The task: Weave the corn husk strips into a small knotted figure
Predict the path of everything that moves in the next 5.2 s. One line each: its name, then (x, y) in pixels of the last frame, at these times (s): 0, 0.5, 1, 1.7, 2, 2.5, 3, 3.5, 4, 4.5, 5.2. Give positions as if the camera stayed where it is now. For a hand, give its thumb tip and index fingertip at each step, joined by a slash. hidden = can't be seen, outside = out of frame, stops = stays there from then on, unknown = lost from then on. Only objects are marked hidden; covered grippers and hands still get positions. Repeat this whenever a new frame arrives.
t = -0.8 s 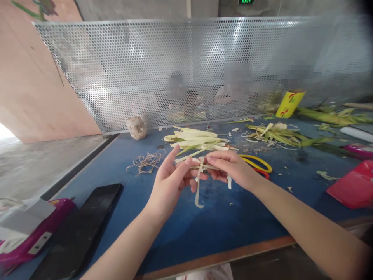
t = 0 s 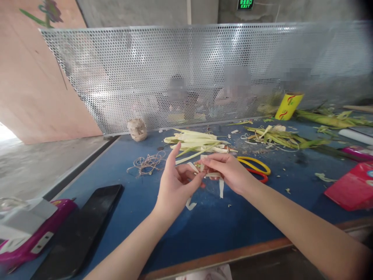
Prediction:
knotted pale corn husk strips: (202, 170) (201, 168) (198, 169) (194, 168) (197, 169) (193, 170) (194, 167) (194, 170) (194, 171) (196, 172) (197, 172)
left hand: (208, 173)/(180, 144) (198, 165)/(178, 146) (204, 172)/(181, 145) (200, 171)/(176, 145) (202, 172)/(176, 143) (190, 162)/(169, 143) (192, 166)/(169, 140) (192, 163)/(167, 146) (194, 167)/(174, 144) (188, 158)/(174, 146) (198, 175)/(181, 146)
right hand: (201, 160)/(197, 164) (202, 158)/(198, 167) (201, 167)/(198, 171) (194, 191)/(192, 183) (192, 186)/(191, 183) (191, 178)/(191, 174) (193, 171)/(194, 175) (194, 178)/(196, 180) (194, 172)/(194, 176) (199, 162)/(198, 176) (196, 168)/(199, 175)

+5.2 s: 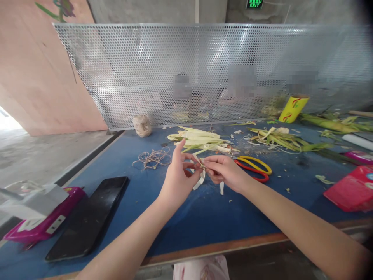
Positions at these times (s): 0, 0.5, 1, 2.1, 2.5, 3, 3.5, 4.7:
left hand: (202, 170)/(187, 142) (202, 170)/(187, 144) (203, 171)/(192, 149) (206, 163)/(188, 142) (205, 162)/(191, 145) (205, 166)/(185, 139) (208, 168)/(186, 144) (198, 161)/(187, 147)
right hand: (202, 163)/(204, 170) (201, 163)/(199, 167) (205, 159)/(200, 162) (204, 158)/(201, 174) (203, 173)/(205, 175) (206, 170)/(204, 171) (209, 164)/(206, 168) (207, 174)/(201, 169)

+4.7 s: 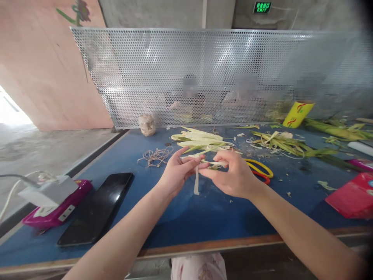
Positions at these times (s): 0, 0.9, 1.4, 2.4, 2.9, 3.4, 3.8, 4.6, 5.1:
knotted pale corn husk strips: (202, 163) (202, 164) (204, 164) (199, 166) (198, 166) (207, 168) (211, 172) stops
left hand: (201, 159)/(191, 147) (200, 165)/(189, 140) (205, 165)/(189, 141) (199, 167)/(185, 144) (200, 167)/(184, 145) (208, 172)/(193, 147) (212, 178)/(195, 147) (210, 171)/(193, 147) (210, 172)/(194, 148)
right hand: (209, 173)/(203, 168) (208, 163)/(207, 164) (207, 164)/(207, 167) (210, 180)/(214, 190) (212, 168)/(209, 180) (217, 166)/(201, 159) (211, 166)/(204, 166) (213, 170)/(205, 164) (216, 160)/(211, 161)

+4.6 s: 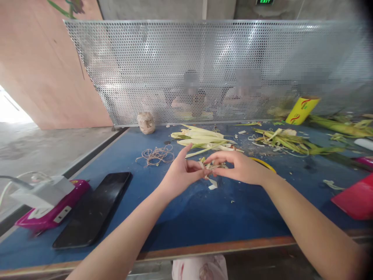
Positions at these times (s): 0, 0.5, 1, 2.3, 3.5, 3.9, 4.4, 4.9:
left hand: (211, 171)/(193, 145) (211, 172)/(194, 146) (213, 177)/(190, 145) (217, 181)/(192, 146) (215, 179)/(189, 150) (216, 181)/(191, 152) (213, 175)/(192, 154) (207, 169)/(191, 155)
right hand: (213, 170)/(205, 163) (217, 159)/(211, 160) (215, 164)/(215, 175) (207, 167)/(210, 176) (225, 143)/(224, 146) (226, 139)/(226, 144) (214, 164)/(216, 166) (217, 170)/(220, 172)

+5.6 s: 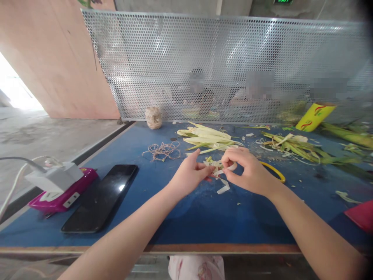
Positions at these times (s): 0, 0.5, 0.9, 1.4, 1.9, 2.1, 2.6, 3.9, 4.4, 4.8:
knotted pale corn husk strips: (217, 170) (216, 171) (214, 169) (213, 169) (214, 170) (213, 170) (215, 167) (212, 163) (210, 157) (211, 156)
left hand: (216, 168)/(200, 150) (215, 169)/(198, 150) (215, 167)/(198, 150) (213, 167)/(196, 150) (213, 169)/(198, 147) (215, 170)/(198, 147) (214, 164)/(197, 152) (213, 163)/(200, 153) (207, 156)/(198, 146) (207, 155)/(197, 144)
right hand: (228, 170)/(231, 172) (227, 172)/(229, 175) (216, 173)/(219, 172) (220, 173)/(222, 176) (217, 174)/(220, 177) (215, 174)/(219, 175) (222, 164)/(220, 166) (219, 166)/(216, 169) (214, 166)/(216, 176) (211, 167)/(212, 171)

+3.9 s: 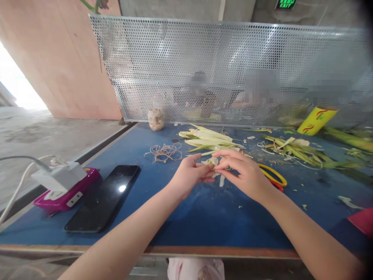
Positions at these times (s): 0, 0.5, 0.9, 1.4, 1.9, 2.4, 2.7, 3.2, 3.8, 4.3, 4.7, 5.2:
knotted pale corn husk strips: (214, 165) (212, 159) (213, 158) (206, 153) (216, 161) (219, 169) (219, 172) (222, 169) (216, 166) (216, 166) (218, 166) (220, 166)
left hand: (216, 166)/(202, 155) (209, 158)/(200, 148) (209, 157)/(199, 146) (198, 149)/(190, 140) (210, 158)/(203, 143) (226, 169)/(215, 148) (229, 174)/(213, 146) (233, 181)/(217, 149) (221, 166)/(204, 142) (217, 160)/(198, 139) (218, 163)/(202, 137) (225, 171)/(197, 140)
right hand: (221, 168)/(218, 171) (215, 168)/(218, 178) (213, 169)/(213, 173) (227, 174)/(230, 179) (230, 167)/(222, 159) (225, 157)/(229, 161) (219, 165)/(218, 166) (223, 158)/(222, 160) (228, 161)/(224, 158) (219, 170)/(215, 161) (217, 166)/(216, 168) (219, 162)/(220, 163)

